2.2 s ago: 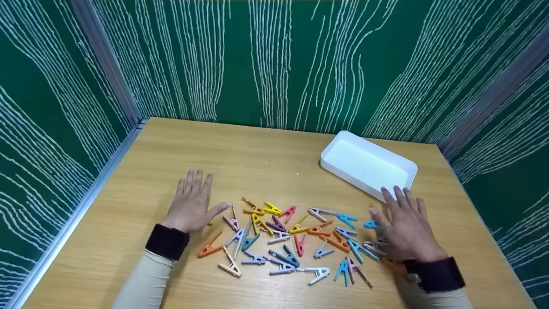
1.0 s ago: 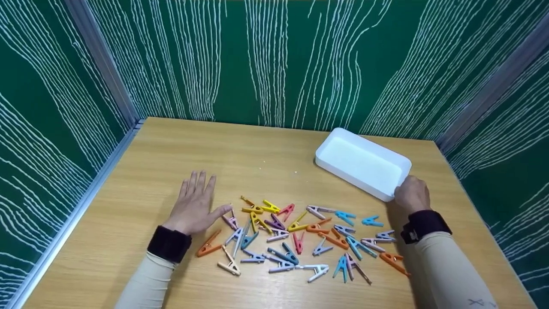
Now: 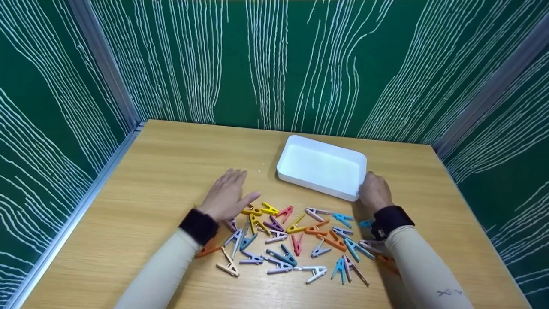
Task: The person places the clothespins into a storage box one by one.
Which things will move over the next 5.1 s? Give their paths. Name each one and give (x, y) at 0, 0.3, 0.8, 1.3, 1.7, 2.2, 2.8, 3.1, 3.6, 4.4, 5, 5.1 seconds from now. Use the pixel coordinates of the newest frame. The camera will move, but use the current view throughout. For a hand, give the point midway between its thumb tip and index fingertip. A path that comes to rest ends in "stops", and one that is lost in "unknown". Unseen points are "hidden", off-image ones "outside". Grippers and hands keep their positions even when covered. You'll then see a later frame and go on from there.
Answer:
white rectangular plastic tray: (322, 167) (318, 167) (316, 168) (311, 168) (305, 170) (296, 173) (292, 178) stops
left hand: (263, 179) (278, 170) (285, 169) (280, 169) (271, 173) (263, 180) (257, 185) (257, 187) (256, 187) (250, 186) (249, 202) (249, 203)
right hand: (376, 181) (374, 181) (371, 179) (365, 178) (359, 178) (351, 183) (348, 187) (348, 187) (347, 188) (360, 186) (360, 199) (360, 201)

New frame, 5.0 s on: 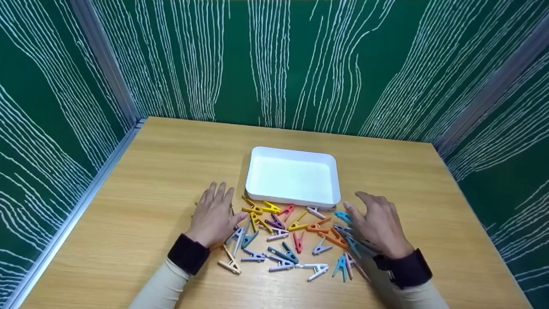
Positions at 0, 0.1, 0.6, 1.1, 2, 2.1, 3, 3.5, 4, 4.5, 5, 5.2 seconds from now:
light blue clothespin: (343, 216) (343, 216) (343, 216) (344, 216) (353, 203) (348, 201) (317, 182) (315, 189) stops
right hand: (361, 197) (362, 199) (361, 214) (360, 216) (366, 204) (361, 202) (331, 182) (339, 181) (358, 191) (366, 201) (360, 208) (359, 208)

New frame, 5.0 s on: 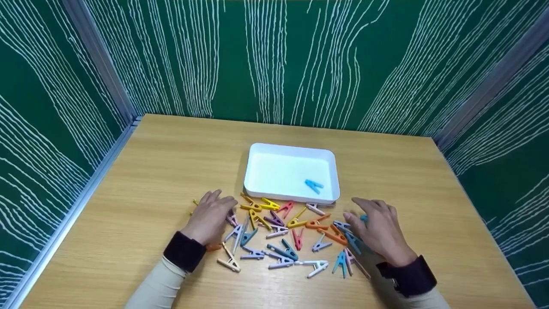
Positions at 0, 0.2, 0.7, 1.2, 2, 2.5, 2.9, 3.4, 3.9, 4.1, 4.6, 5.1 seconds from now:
pale pink clothespin: (232, 220) (232, 220) (233, 221) (242, 205) (267, 175) (272, 175) (273, 184) stops
left hand: (238, 208) (238, 208) (238, 215) (249, 209) (275, 178) (280, 177) (283, 178) (279, 178) (262, 184) (257, 193) (260, 204) (253, 206)
right hand: (359, 204) (358, 205) (357, 207) (353, 209) stops

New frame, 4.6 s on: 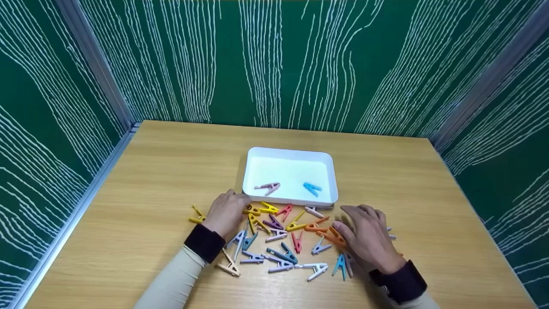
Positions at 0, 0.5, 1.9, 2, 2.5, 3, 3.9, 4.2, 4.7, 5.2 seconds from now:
mustard yellow clothespin: (251, 209) (252, 211) (270, 172) (271, 172) (269, 179) stops
left hand: (259, 208) (252, 210) (277, 174) (278, 174) (276, 175) (275, 173) (255, 197) (252, 201) (248, 206) (250, 208)
right hand: (348, 213) (348, 213) (349, 213) (349, 213) (348, 213) (352, 212) (374, 203) (384, 204) (388, 212) (382, 216)

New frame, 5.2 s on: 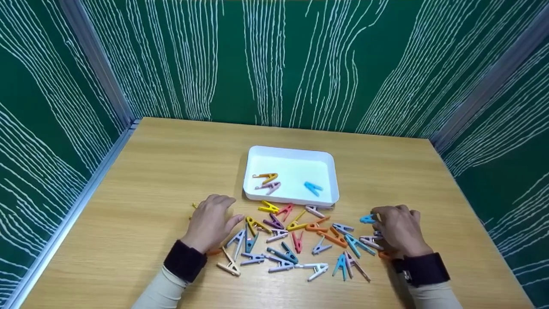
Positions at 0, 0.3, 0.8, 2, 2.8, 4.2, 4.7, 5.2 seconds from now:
light blue clothespin: (370, 219) (368, 216) (349, 200) (303, 195) stops
grey-blue clothespin: (342, 227) (342, 227) (342, 227) (342, 227) (342, 227) (344, 226) (344, 220) (339, 196)
right hand: (383, 216) (384, 215) (363, 202) (318, 187) (339, 191) (361, 225) (362, 221) (354, 199)

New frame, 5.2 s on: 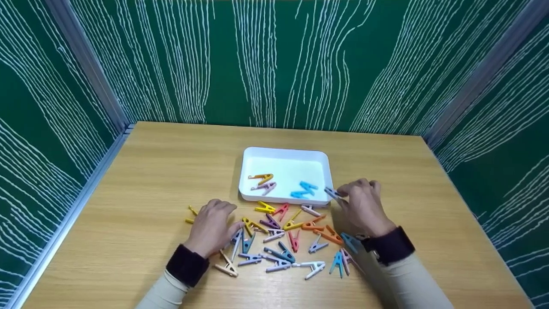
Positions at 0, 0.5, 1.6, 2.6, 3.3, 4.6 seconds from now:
grey-blue clothespin: (334, 194) (318, 178) stops
yellow clothespin: (191, 215) (191, 215) (191, 215) (191, 215) (191, 215) (228, 203)
left hand: (252, 213) (252, 214) (253, 214) (217, 197) (199, 213) (235, 209)
right hand: (348, 197) (333, 179) (334, 179) (357, 196) (358, 199) (347, 210)

